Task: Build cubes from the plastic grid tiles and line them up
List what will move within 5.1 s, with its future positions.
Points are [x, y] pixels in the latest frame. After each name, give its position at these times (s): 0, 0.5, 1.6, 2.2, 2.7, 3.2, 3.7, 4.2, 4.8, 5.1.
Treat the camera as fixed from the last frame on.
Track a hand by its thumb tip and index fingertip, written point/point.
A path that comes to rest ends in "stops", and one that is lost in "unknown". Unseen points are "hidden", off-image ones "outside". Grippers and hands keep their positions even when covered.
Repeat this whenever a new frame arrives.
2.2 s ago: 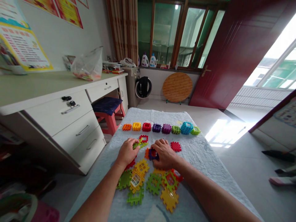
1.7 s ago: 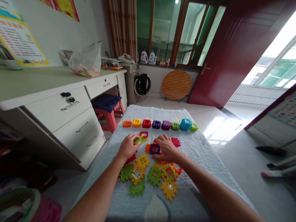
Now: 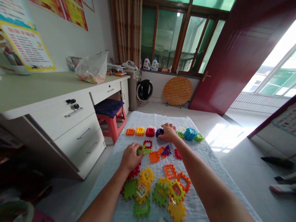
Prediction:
solid red tile: [178, 154] [178, 154] [181, 153] [180, 151] [181, 153] [181, 153] [180, 154] [181, 153] [180, 153] [171, 141]
red frame tile: [148, 144] [148, 144] [148, 144] [148, 144] [148, 144] [153, 145] [180, 151] [181, 150] [180, 151] [171, 140]
solid green tile: [140, 151] [139, 150] [139, 148] [138, 154] [137, 160] stops
left hand: [143, 152]/[143, 150] [143, 151]/[143, 149] [142, 149]/[142, 146] [139, 146]/[139, 144] [135, 143]/[136, 142] [142, 147]/[144, 145] [143, 149]/[143, 146] stops
right hand: [159, 136]/[161, 128] [173, 144]/[172, 138] [181, 160]/[179, 149] [176, 155]/[176, 147] [155, 149]/[151, 146] [156, 144]/[154, 142] [182, 156]/[181, 155] [180, 156]/[179, 147] [179, 157]/[180, 151] [170, 146]/[171, 140]

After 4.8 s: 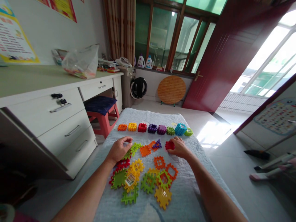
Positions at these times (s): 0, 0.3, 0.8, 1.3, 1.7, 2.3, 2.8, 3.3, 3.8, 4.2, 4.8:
solid red tile: [170, 146] [161, 135] [139, 124] [142, 126] hidden hidden hidden hidden hidden hidden hidden
red frame tile: [170, 145] [162, 134] [139, 123] [142, 125] stops
purple triangle tile: [157, 145] [157, 145] [157, 145] [157, 145] [157, 145] [157, 145] [158, 145] [166, 151] [167, 151] [167, 150] [169, 150]
right hand: [169, 151]/[170, 144] [161, 140]/[161, 134] [138, 129]/[140, 122] [143, 130]/[144, 122] [153, 133]/[152, 124] [154, 132]/[151, 121] [159, 149]/[154, 147] [166, 143]/[162, 139] [157, 149]/[154, 141] [157, 149]/[157, 147] [154, 152]/[148, 142]

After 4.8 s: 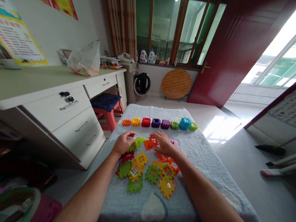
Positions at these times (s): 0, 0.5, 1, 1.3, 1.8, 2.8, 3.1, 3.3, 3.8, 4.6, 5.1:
solid orange tile: [149, 145] [149, 144] [150, 145] [152, 144] [159, 138] [159, 140] [160, 140] [161, 140] [144, 131] [127, 121] hidden
orange window tile: [154, 140] [152, 143] [152, 145] [154, 143] [159, 137] [159, 138] [160, 138] [161, 138] [144, 130] [127, 120] [127, 120]
left hand: [135, 137]/[135, 135] [135, 137]/[135, 135] [135, 137]/[136, 135] [135, 137]/[136, 135] [135, 137]/[136, 135] [156, 146]/[158, 137] [161, 146]/[159, 137] [161, 144]/[159, 138] [143, 136]/[144, 128] [124, 124]/[127, 119] unknown
right hand: [157, 146]/[151, 136] [152, 146]/[149, 145] [150, 150]/[150, 140] [153, 150]/[152, 140] [161, 141]/[159, 131] [160, 144]/[158, 131] [165, 140]/[163, 128] [173, 135]/[169, 127] [172, 135]/[170, 130] stops

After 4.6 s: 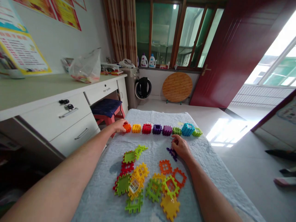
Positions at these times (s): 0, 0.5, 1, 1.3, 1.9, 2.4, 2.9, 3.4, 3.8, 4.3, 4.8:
solid green tile: [129, 157] [129, 157] [129, 157] [129, 157] [129, 157] [129, 157] [129, 157] [159, 153] [161, 154] [159, 153] [158, 152]
solid green tile: [123, 184] [123, 184] [123, 184] [123, 184] [123, 184] [123, 184] [123, 185] [129, 171] [159, 149] stops
right hand: [174, 143]/[171, 138] [174, 143]/[171, 138] [174, 143]/[171, 138] [174, 144]/[171, 138] [174, 144]/[171, 138] [174, 144]/[171, 139] [163, 151]/[160, 146] [161, 157]/[158, 146] [168, 153]/[161, 144] [158, 155]/[158, 145] [156, 155]/[158, 146]

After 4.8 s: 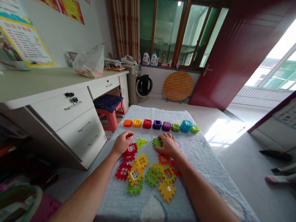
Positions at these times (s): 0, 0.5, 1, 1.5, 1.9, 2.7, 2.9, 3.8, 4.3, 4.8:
solid green tile: [158, 144] [157, 143] [177, 125] hidden hidden hidden hidden hidden hidden hidden
solid green tile: [158, 142] [157, 142] [177, 124] stops
yellow window tile: [142, 162] [142, 162] [142, 162] [142, 162] [142, 162] [142, 162] [142, 162] [142, 162] [142, 160] [145, 152]
green window tile: [153, 176] [153, 176] [153, 176] [153, 176] [153, 176] [153, 176] [153, 176] [153, 176] [155, 176] [157, 157]
left hand: [132, 137]/[134, 135] [134, 137]/[135, 135] [134, 137]/[134, 136] [135, 138]/[135, 136] [137, 146]/[137, 140] [141, 148]/[140, 142] [139, 147]/[140, 140] [140, 141]/[142, 133] [150, 204]/[157, 171] [152, 163]/[155, 154]
right hand: [155, 148]/[158, 140] [156, 149]/[158, 141] [178, 128]/[176, 122] [177, 129]/[175, 121] [174, 144]/[173, 139] [169, 148]/[164, 145] [172, 144]/[165, 141] [169, 147]/[166, 143] [169, 147]/[166, 144] [170, 195]/[162, 161]

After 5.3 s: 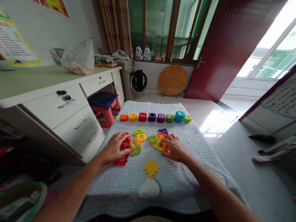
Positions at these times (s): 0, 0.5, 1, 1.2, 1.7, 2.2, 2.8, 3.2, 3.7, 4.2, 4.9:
lime green frame tile: [161, 145] [163, 143] [169, 141] [168, 141] [189, 123] [188, 116] stops
solid yellow tile: [151, 168] [151, 168] [152, 167] [151, 156] stops
orange window tile: [162, 136] [162, 135] [162, 135] [162, 135] [162, 135] [162, 135] [163, 135] [164, 130] [172, 134] stops
orange frame tile: [166, 147] [166, 145] [171, 143] [171, 143] [171, 143] [171, 143] [171, 143] [171, 143] [171, 143] [172, 142] [176, 135]
orange arch tile: hidden hidden [165, 146] [165, 146] [165, 146] [165, 146] [165, 146] [165, 146] [165, 146] [167, 147] [176, 137]
red arched window tile: [126, 136] [130, 134] stops
left hand: [130, 151]/[132, 137] [136, 152]/[136, 139] [154, 179]/[157, 161] [149, 161]/[156, 153] [132, 132]/[131, 128] [132, 132]/[131, 131] [130, 130]/[130, 130] stops
right hand: [163, 153]/[160, 144] [161, 149]/[160, 141] [167, 144]/[167, 135] [167, 144]/[166, 135] [190, 128]/[187, 121] [189, 119]/[187, 114] [166, 135]/[165, 134] [168, 130]/[165, 131] [175, 132]/[176, 133] [175, 141]/[175, 140] [180, 131]/[178, 130]

